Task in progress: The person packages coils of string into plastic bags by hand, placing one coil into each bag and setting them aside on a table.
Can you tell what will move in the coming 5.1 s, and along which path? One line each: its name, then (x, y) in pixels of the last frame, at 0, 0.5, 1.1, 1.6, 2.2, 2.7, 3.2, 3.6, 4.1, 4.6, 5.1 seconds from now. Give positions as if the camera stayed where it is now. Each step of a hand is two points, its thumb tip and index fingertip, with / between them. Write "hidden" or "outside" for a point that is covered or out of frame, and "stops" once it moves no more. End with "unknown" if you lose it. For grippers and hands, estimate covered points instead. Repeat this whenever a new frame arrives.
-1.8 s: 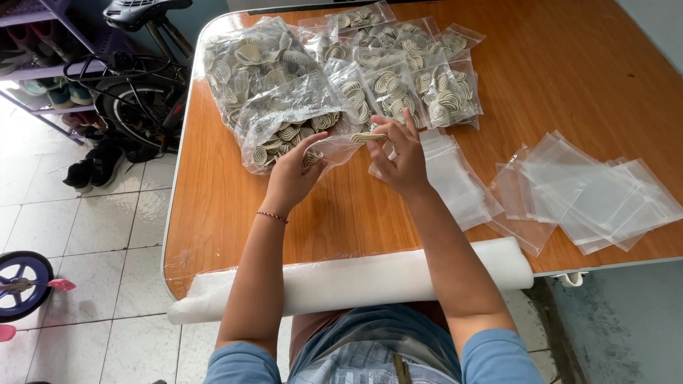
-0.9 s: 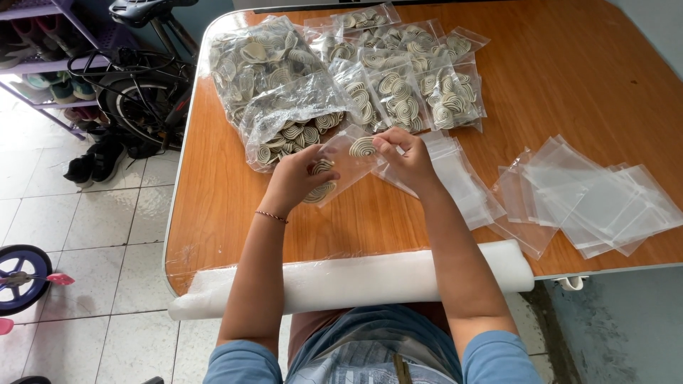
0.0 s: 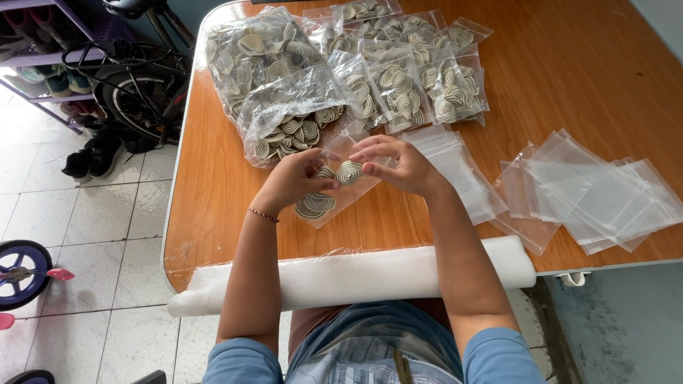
small clear zip bag: (335, 181) (335, 185) (340, 185) (274, 136) (275, 133) (278, 142) (311, 147) (327, 159) (329, 159) (330, 163) (334, 166)
striped spiral coil: (349, 172) (347, 186) (349, 191) (283, 127) (284, 130) (287, 133) (310, 151) (325, 164) (329, 165) (330, 164) (335, 169)
striped spiral coil: hidden hidden hidden hidden hidden hidden hidden (384, 116) (369, 133) (369, 134) (360, 147)
left hand: (341, 191)/(327, 170) (343, 198)/(338, 166) (340, 202)/(339, 176) (280, 144)/(268, 118) (279, 149)/(274, 131) (282, 140)/(278, 132) (308, 159)/(300, 149) (324, 175)/(318, 159) (326, 175)/(322, 160) (329, 174)/(323, 161) (331, 179)/(326, 164)
right hand: (359, 168)/(353, 162) (354, 180)/(351, 180) (355, 181)/(355, 182) (368, 141)/(359, 140) (323, 150)/(323, 125) (309, 118)/(309, 117) (338, 144)/(343, 115) (402, 118)/(403, 112) (387, 133)/(383, 128) (389, 138)/(386, 133) (371, 146)/(362, 142)

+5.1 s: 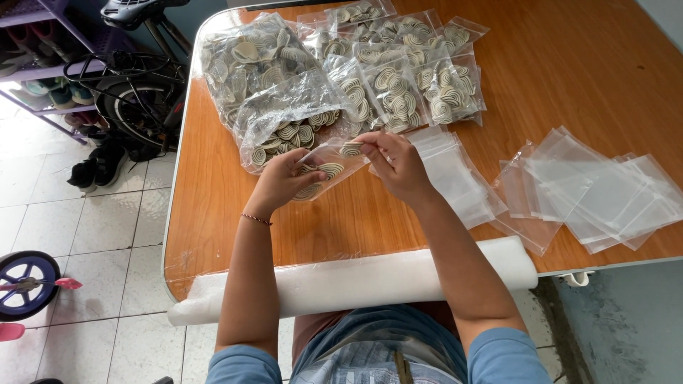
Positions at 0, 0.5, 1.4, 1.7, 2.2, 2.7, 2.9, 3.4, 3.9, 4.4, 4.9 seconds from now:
small clear zip bag: (329, 169) (329, 170) (327, 169) (327, 171) (320, 195) (317, 189) (317, 189) (297, 153) (254, 128) (254, 130) (249, 132)
striped spiral coil: (330, 171) (332, 171) (331, 172) (330, 184) (328, 205) (323, 198) (324, 196) (294, 164) (266, 133) (265, 136) (261, 135)
striped spiral coil: (353, 148) (347, 151) (324, 158) (324, 164) (327, 183) (321, 175) (321, 175) (290, 143) (246, 123) (245, 127) (241, 127)
left hand: (326, 181)/(322, 166) (330, 182)/(324, 167) (332, 180)/(321, 169) (328, 183)/(323, 166) (324, 203)/(316, 191) (326, 198)/(314, 190) (325, 198)/(316, 188) (300, 161)/(291, 154) (255, 133)/(252, 131) stops
right hand: (364, 147)/(355, 143) (359, 149)/(356, 141) (351, 157)/(347, 153) (350, 171)/(348, 157) (349, 201)/(335, 195) (346, 181)/(340, 174) (346, 180)/(340, 174) (366, 148)/(345, 134) (327, 177)/(324, 161) (294, 180)/(292, 164) (312, 166)/(309, 148)

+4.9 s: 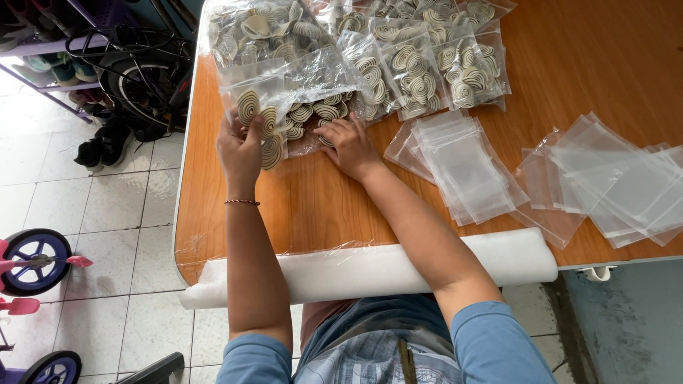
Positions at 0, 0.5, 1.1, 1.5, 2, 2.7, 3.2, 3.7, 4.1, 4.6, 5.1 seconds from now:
small clear zip bag: (256, 113) (243, 117) (279, 128) (313, 141) (320, 145) (319, 146) (320, 149) (327, 153) (330, 156) (334, 154) (334, 165)
striped spiral coil: (268, 117) (258, 119) (290, 131) hidden hidden hidden hidden hidden hidden hidden hidden
striped spiral coil: (248, 108) (236, 109) (271, 114) (307, 131) (313, 133) (316, 132) (316, 135) (322, 140) (324, 145) stops
striped spiral coil: hidden (328, 126) (350, 107) (370, 91) (352, 102) (356, 101) (355, 108) (348, 128) (354, 136) (352, 134) (353, 141)
left hand: (261, 118)/(253, 111) (250, 118)/(242, 112) (284, 128)/(275, 121) (319, 148)/(308, 138) (323, 149)/(317, 139) (322, 149)/(316, 140) (324, 149)/(319, 141) (328, 157)/(322, 147) (333, 162)/(325, 150) (335, 159)/(328, 152) (335, 160)/(338, 153)
right hand: (320, 151)/(317, 132) (332, 136)/(328, 131) (362, 105)/(361, 97) (379, 97)/(375, 86) (359, 109)/(357, 101) (362, 107)/(362, 103) (359, 119)/(359, 106) (354, 116)/(360, 128) (358, 125)/(342, 134) (357, 120)/(353, 126) (354, 126)/(351, 128)

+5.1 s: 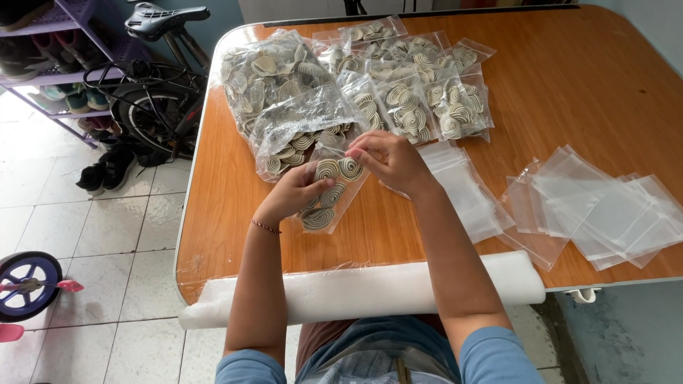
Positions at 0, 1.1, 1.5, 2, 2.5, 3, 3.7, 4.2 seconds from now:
small clear zip bag: (332, 189) (337, 177) (285, 133) (251, 124) (239, 125) (238, 126) (269, 128) (291, 142)
striped spiral coil: (327, 171) (327, 175) (277, 139) (246, 132) (236, 134) (234, 134) (263, 135) (283, 140)
striped spiral coil: (350, 167) (352, 174) (298, 128) (261, 113) (251, 114) (248, 113) (279, 117) (302, 127)
left hand: (333, 185)/(336, 178) (335, 202)/(330, 186) (298, 155)/(285, 153) (258, 155)/(252, 138) (250, 153)/(241, 136) (251, 152)/(244, 134) (273, 157)/(270, 142) (295, 158)/(293, 147)
right hand: (351, 153)/(348, 155) (361, 152)/(363, 169) (364, 133)/(356, 130) (301, 178)/(296, 153) (287, 180)/(287, 169) (309, 176)/(316, 165) (332, 153)/(328, 147) (327, 158)/(330, 151)

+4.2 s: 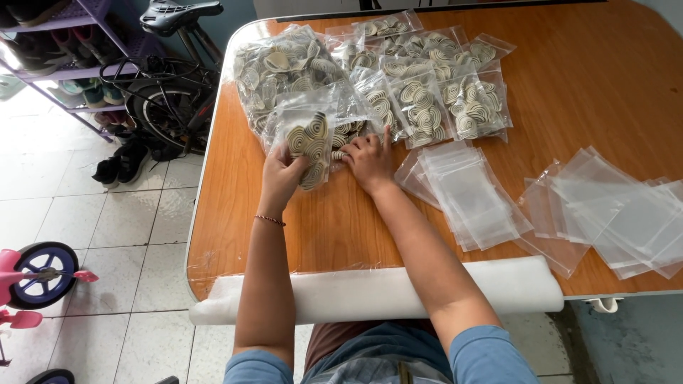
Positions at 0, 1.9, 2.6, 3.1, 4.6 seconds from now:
small clear zip bag: (305, 141) (362, 166) (363, 170) (361, 169) (346, 203)
striped spiral coil: (340, 156) (403, 91) (378, 111) (372, 112) (362, 161)
right hand: (340, 156)/(344, 150) (412, 105)/(405, 98) (390, 123)/(381, 115) (381, 125)/(374, 117) (365, 157)/(365, 152)

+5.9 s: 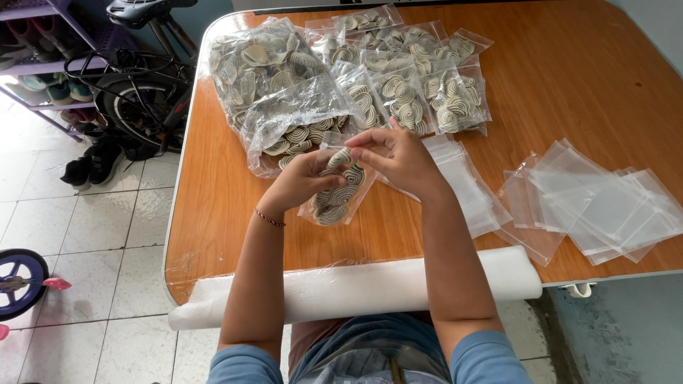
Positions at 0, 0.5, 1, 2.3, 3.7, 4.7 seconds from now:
small clear zip bag: (336, 187) (337, 177) (338, 177) (343, 179) (338, 170) (328, 148)
left hand: (349, 183)/(350, 163) (353, 177)/(351, 161) (348, 157)/(347, 153) (347, 149)/(348, 146) (320, 133)/(333, 134) (281, 134)/(286, 127)
right hand: (347, 155)/(350, 150) (351, 157)/(350, 154) (353, 152)/(353, 130) (354, 154)/(355, 149) (362, 144)/(366, 148) (365, 175)/(363, 169)

